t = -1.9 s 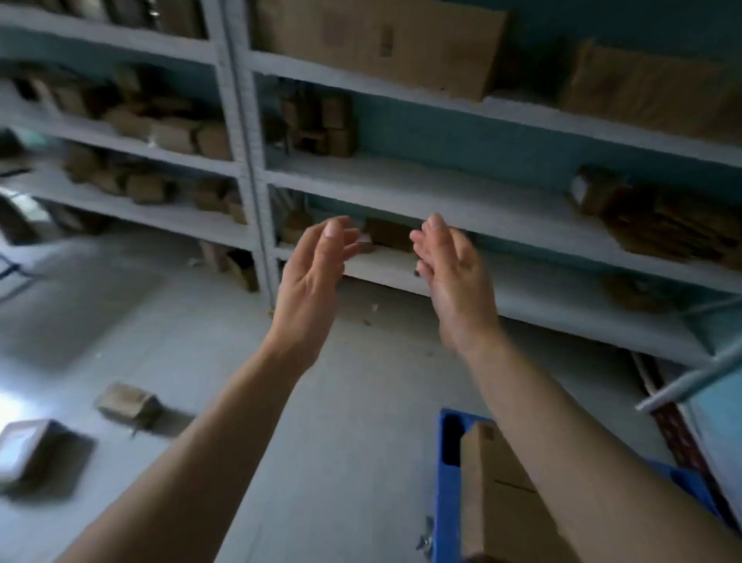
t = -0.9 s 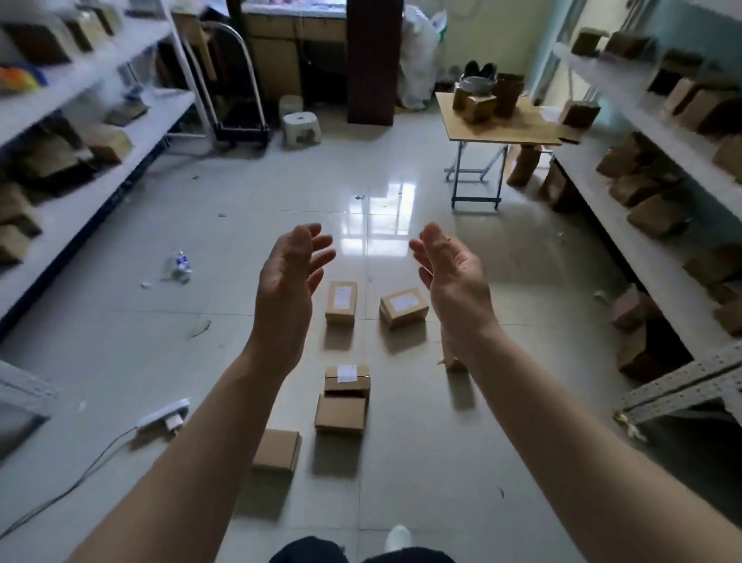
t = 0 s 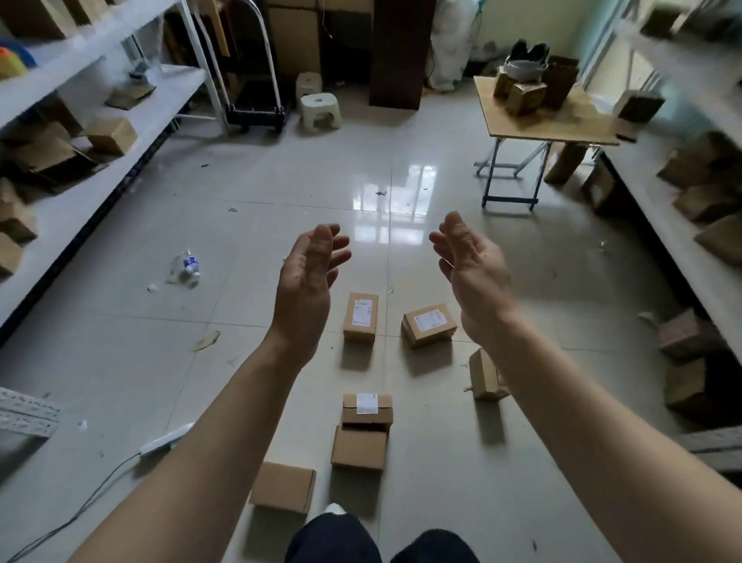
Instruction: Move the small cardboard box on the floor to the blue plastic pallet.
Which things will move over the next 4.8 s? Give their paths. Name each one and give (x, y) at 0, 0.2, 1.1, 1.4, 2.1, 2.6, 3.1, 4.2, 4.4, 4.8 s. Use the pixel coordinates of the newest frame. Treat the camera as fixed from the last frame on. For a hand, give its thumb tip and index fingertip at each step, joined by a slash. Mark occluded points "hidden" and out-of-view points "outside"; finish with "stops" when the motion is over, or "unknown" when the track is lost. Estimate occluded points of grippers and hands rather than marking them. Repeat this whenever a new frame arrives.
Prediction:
small cardboard box with white shipping label: (429, 325) (429, 325) (429, 325) (429, 325) (429, 325) (429, 324) (423, 331) (485, 144) (519, 113) (606, 81)
left hand: (318, 231)/(344, 227) (341, 193)/(362, 193) (439, 120)/(448, 125) (468, 142)/(476, 148) (435, 233)/(438, 238) (417, 302)/(414, 309) (415, 311)/(407, 328) (468, 104)/(473, 119) (496, 61)/(505, 79) (585, 10)/(594, 35)
right hand: (448, 216)/(435, 230) (445, 189)/(433, 206) (488, 115)/(481, 127) (517, 147)/(510, 159) (464, 231)/(463, 240) (442, 295)/(450, 297) (438, 306)/(442, 318) (528, 107)/(519, 133) (570, 70)/(560, 102) (687, 33)/(665, 72)

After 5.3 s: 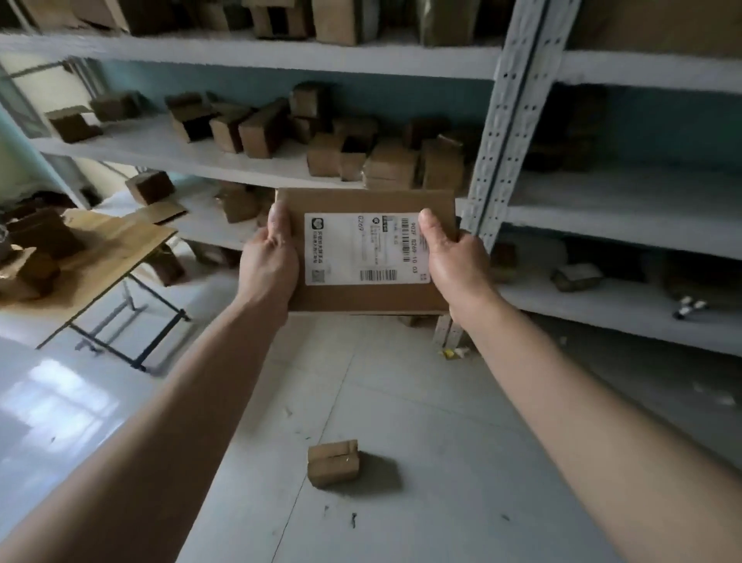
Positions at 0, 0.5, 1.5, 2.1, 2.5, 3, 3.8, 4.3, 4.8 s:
small cardboard box with white shipping label: (365, 250) outside hidden hidden hidden outside outside outside outside
left hand: (279, 195)/(307, 230) outside unknown
right hand: (422, 207)/(424, 239) outside unknown

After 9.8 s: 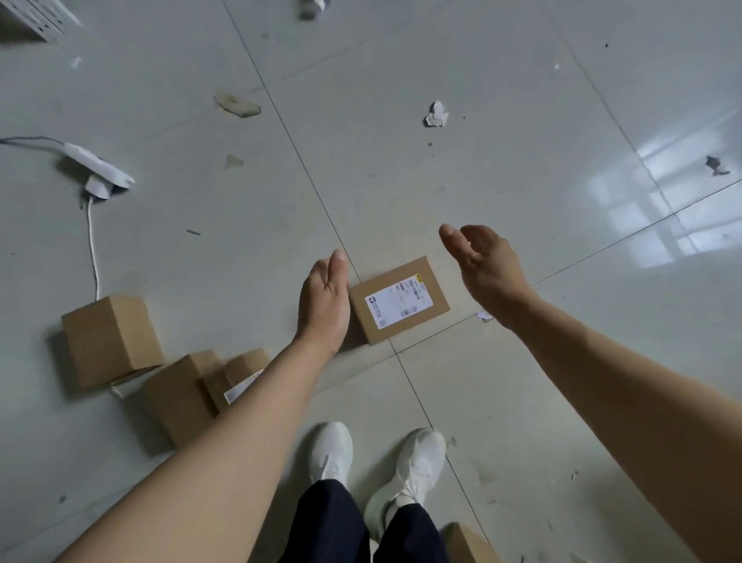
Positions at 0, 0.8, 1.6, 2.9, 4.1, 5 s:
small cardboard box with white shipping label: (399, 301) (393, 295) outside hidden hidden hidden
left hand: (338, 249)/(350, 272) (362, 282)/(367, 296) outside unknown
right hand: (444, 224)/(453, 240) (412, 269)/(425, 284) outside unknown

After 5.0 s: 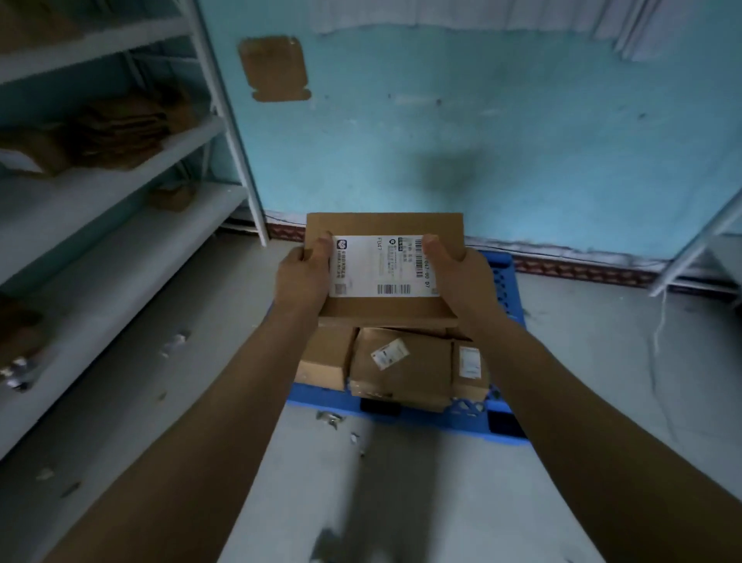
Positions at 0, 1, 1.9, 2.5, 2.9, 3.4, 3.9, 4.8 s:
small cardboard box with white shipping label: (385, 267) (477, 219) (427, 226) (409, 282) (413, 318) (407, 330) stops
left hand: (323, 231)/(330, 252) (484, 155)/(483, 171) (447, 172)/(449, 186) (440, 235)/(438, 247) (429, 284)/(431, 290) (419, 301)/(422, 308) (415, 287)/(421, 295) (444, 202)/(435, 209)
right hand: (426, 235)/(426, 256) (553, 161)/(546, 182) (491, 151)/(496, 167) (449, 206)/(451, 215) (435, 257)/(442, 261) (423, 278)/(427, 282) (423, 261)/(416, 258) (463, 193)/(441, 204)

